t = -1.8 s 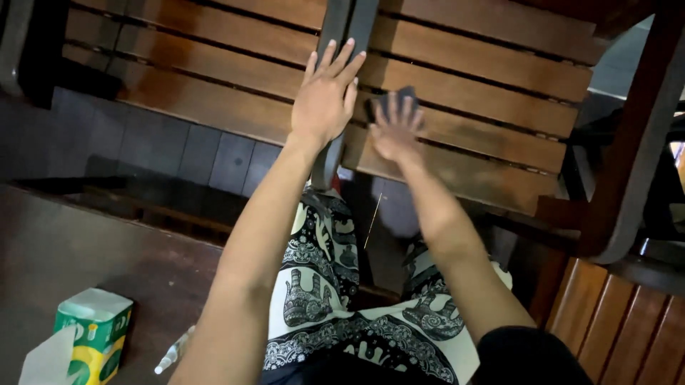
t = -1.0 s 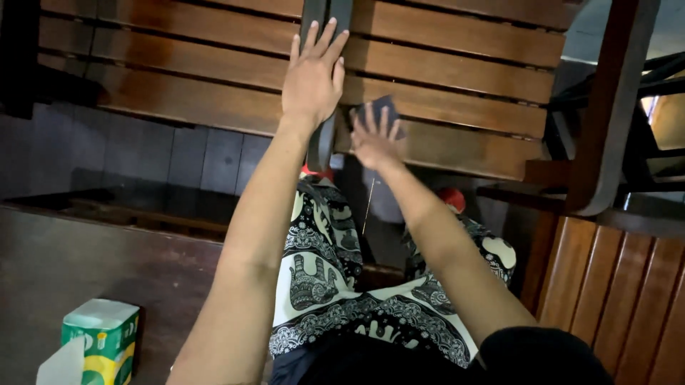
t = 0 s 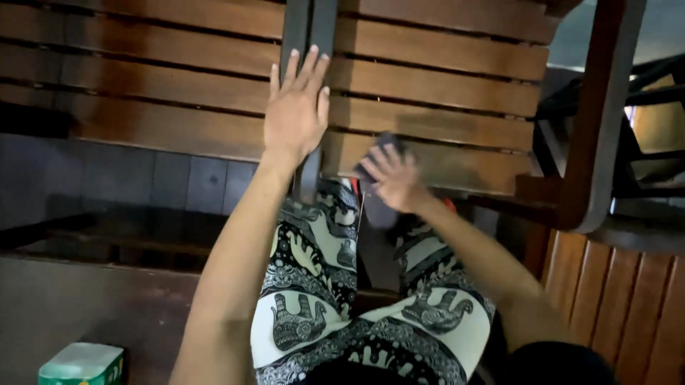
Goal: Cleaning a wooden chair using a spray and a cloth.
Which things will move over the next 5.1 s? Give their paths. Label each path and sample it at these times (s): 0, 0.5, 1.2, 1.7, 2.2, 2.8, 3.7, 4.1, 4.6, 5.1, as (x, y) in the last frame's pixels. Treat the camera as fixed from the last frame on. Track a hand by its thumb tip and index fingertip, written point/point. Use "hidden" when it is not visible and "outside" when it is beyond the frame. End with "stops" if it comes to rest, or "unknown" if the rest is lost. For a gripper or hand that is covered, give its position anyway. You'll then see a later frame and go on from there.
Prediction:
dark gray cloth: (381, 157) (369, 116) (378, 114) (461, 116) (459, 152) (411, 150) (455, 141) (495, 131) (480, 116) (490, 146)
left hand: (324, 88)/(324, 55) (326, 90)/(323, 55) (324, 89)/(321, 55) (323, 82)/(317, 49) (322, 85)/(316, 51) (310, 85)/(306, 51) (424, 129)/(426, 102) (506, 149)/(509, 122) (487, 131)/(488, 101) (492, 161)/(503, 136)
right hand: (374, 178)/(366, 151) (349, 141)/(350, 118) (364, 131)/(372, 104) (435, 124)/(451, 101) (437, 169)/(444, 142) (393, 167)/(392, 144) (601, 140)/(644, 107) (642, 139)/(642, 129) (651, 139)/(647, 131) (641, 137)/(642, 126)

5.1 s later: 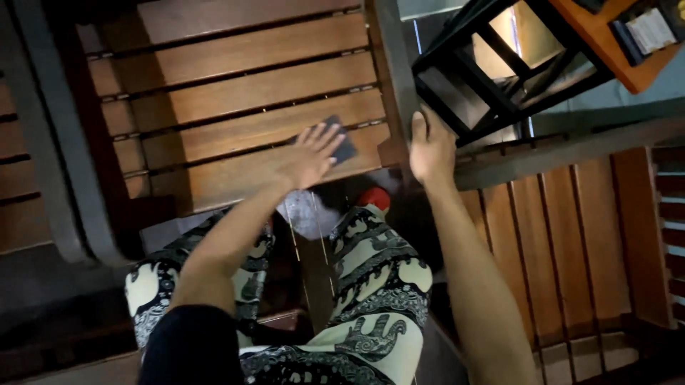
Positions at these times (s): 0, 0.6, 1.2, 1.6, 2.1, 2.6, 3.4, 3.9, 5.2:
dark gray cloth: (326, 144) (348, 117) (349, 85) (266, 47) (291, 139) (328, 48) (327, 21) (300, 42) (344, 81)
left hand: (335, 157)/(341, 130) (358, 138)/(360, 111) (361, 109)/(364, 84) (291, 61)/(283, 34) (305, 151)/(305, 127) (345, 66)/(344, 40) (350, 43)/(347, 19) (317, 62)/(321, 37) (354, 105)/(362, 85)
right hand: (419, 113)/(423, 101) (392, 85)/(408, 49) (381, 82)/(397, 46) (384, 84)/(400, 47) (379, 78)/(396, 40) (382, 78)/(399, 41) (379, 83)/(396, 46) (388, 74)/(406, 37) (397, 73)/(414, 36)

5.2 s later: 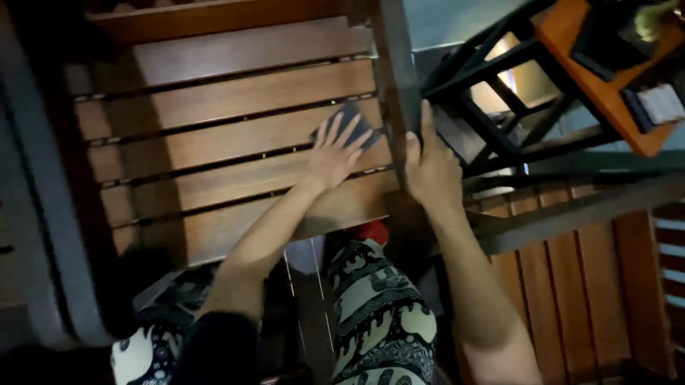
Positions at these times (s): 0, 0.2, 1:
dark gray cloth: (347, 129) (274, 124) (261, 120)
left hand: (357, 153)/(365, 131) (292, 138)/(291, 114) (281, 135)/(281, 108)
right hand: (409, 138)/(427, 101) (409, 138)/(426, 102) (399, 149)/(415, 111)

